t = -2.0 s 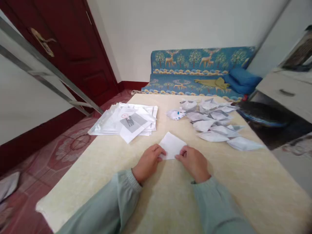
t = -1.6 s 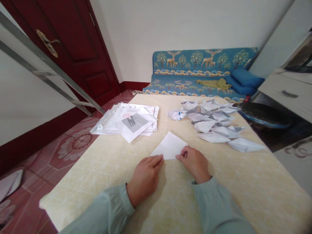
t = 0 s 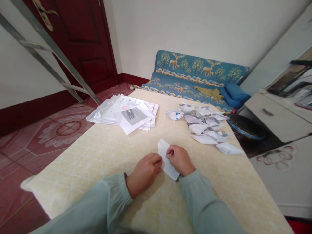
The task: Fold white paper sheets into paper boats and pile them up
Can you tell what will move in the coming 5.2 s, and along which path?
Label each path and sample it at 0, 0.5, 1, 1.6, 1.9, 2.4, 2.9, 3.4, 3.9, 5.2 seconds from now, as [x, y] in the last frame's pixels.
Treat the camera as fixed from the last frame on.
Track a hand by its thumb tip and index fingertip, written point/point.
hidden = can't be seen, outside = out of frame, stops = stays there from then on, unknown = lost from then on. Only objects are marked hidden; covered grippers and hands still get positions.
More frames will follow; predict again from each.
folded white paper sheet: [167, 161] [169, 160] [170, 157] [167, 154] stops
left hand: [162, 167]/[165, 165] [158, 172]/[167, 166] [151, 166]/[164, 168] [150, 167]/[162, 168] [152, 167]/[161, 168] [153, 167]/[162, 168] [153, 167]/[164, 167] [154, 167]/[165, 166] [153, 164]/[160, 169] [152, 161]/[161, 168]
right hand: [170, 156]/[168, 156] [182, 172]/[169, 163] [173, 173]/[170, 176] [173, 162]/[171, 163] [173, 158]/[172, 160] [172, 156]/[173, 159] stops

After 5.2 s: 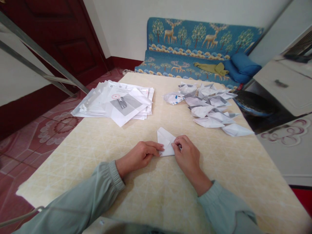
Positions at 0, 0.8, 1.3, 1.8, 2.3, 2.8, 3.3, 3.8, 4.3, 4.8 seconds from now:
folded white paper sheet: [166, 142] [166, 141] [165, 142] [166, 141] [167, 141] [180, 140] [178, 146] [176, 146] [172, 145] [166, 144]
left hand: [151, 153]/[161, 159] [154, 158]/[165, 158] [155, 158]/[165, 159] [157, 163]/[163, 162] [163, 159]/[162, 160] [177, 150]/[174, 149] [167, 152]/[176, 146] [171, 156]/[176, 147] [170, 161]/[177, 149] [172, 161]/[180, 149]
right hand: [175, 143]/[175, 146] [174, 144]/[174, 146] [173, 144]/[168, 145] [172, 143]/[169, 144] [168, 142]/[172, 138] [181, 141]/[179, 144] [190, 144]/[189, 144] [180, 140]/[181, 141] [174, 132]/[178, 135] [170, 146]/[169, 135]

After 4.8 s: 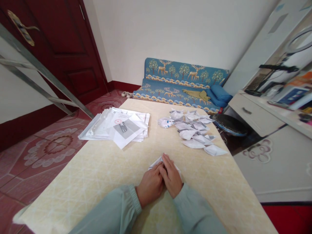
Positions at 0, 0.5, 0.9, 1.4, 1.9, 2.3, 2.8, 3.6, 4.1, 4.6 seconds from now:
folded white paper sheet: [160, 164] [162, 164] [163, 163] [164, 165] [162, 165] [163, 164] [168, 167] [167, 160] [168, 159] [161, 162]
left hand: [165, 179]/[171, 168] [161, 159]/[166, 155] [163, 146]/[164, 141] [164, 150]/[166, 148] [159, 167]/[164, 164] [162, 177]/[168, 169] [165, 178]/[167, 169] [163, 169]/[168, 163] [163, 172]/[170, 160] [162, 172]/[168, 161]
right hand: [163, 166]/[162, 155] [158, 181]/[163, 162] [164, 180]/[164, 162] [163, 180]/[164, 162] [159, 180]/[164, 163] [165, 177]/[169, 161] [178, 186]/[179, 168] [171, 173]/[174, 158] [156, 162]/[158, 149] [159, 168]/[161, 153]

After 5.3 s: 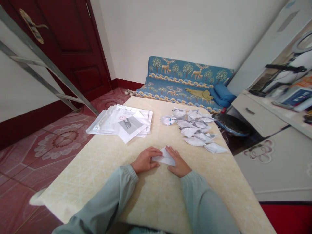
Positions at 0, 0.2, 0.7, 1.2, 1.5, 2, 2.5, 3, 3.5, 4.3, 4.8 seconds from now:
folded white paper sheet: [165, 157] [165, 157] [167, 156] [167, 155] [168, 156] [167, 156] [167, 156] [167, 156] [171, 156] [167, 151] [169, 154]
left hand: [160, 165]/[165, 156] [159, 162]/[164, 157] [160, 161]/[164, 158] [159, 160]/[164, 155] [160, 156]/[164, 154] [159, 152]/[160, 152] [160, 150]/[161, 149] [159, 152]/[161, 149] [168, 155]/[163, 154] [167, 148]/[166, 147] [168, 153]/[167, 151]
right hand: [168, 167]/[166, 148] [168, 166]/[165, 149] [174, 165]/[170, 160] [177, 162]/[171, 158] [175, 159]/[172, 159] [176, 155]/[175, 155] [176, 155]/[176, 156] [176, 156]/[178, 152] [177, 156]/[178, 155] [176, 151]/[178, 147] [178, 149]/[176, 147]

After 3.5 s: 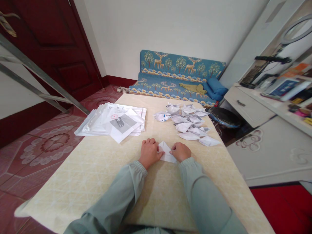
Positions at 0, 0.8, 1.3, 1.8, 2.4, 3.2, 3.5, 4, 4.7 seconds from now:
folded white paper sheet: [166, 153] [162, 147] [164, 151] [159, 156] [160, 157] [168, 159] [166, 154] [161, 164] [160, 168]
left hand: [163, 151]/[158, 151] [162, 145]/[160, 144] [163, 150]/[162, 147] [162, 157]/[158, 156] [162, 159]/[159, 158] [166, 160]/[166, 157] [169, 158]/[167, 158] [158, 158]/[160, 161] [149, 174]/[155, 171]
right hand: [172, 152]/[173, 151] [171, 147]/[173, 143] [172, 145]/[170, 144] [165, 160]/[163, 157] [166, 162]/[165, 157] [180, 155]/[178, 157] [174, 152]/[172, 157] [174, 159]/[170, 163] [171, 176]/[165, 174]

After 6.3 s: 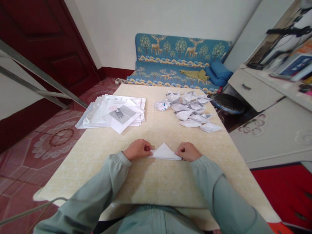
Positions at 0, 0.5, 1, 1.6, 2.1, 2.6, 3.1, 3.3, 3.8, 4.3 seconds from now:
folded white paper sheet: [164, 153] [164, 153] [164, 153] [164, 153] [166, 152] [167, 152] [164, 143] [165, 146] [168, 153] [165, 158]
left hand: [152, 154]/[150, 154] [151, 154]/[150, 154] [149, 154]/[150, 153] [155, 152]/[150, 150] [161, 158]/[163, 157] [162, 157]/[164, 156] [160, 146]/[161, 148] [162, 148]/[163, 150] [164, 150]/[165, 152] [163, 150]/[162, 152]
right hand: [176, 152]/[179, 157] [176, 156]/[179, 157] [177, 156]/[180, 155] [173, 154]/[175, 154] [174, 154]/[175, 154] [174, 153]/[174, 153] [176, 147]/[173, 135] [167, 146]/[169, 140] [168, 148]/[169, 149] [165, 152]/[166, 153]

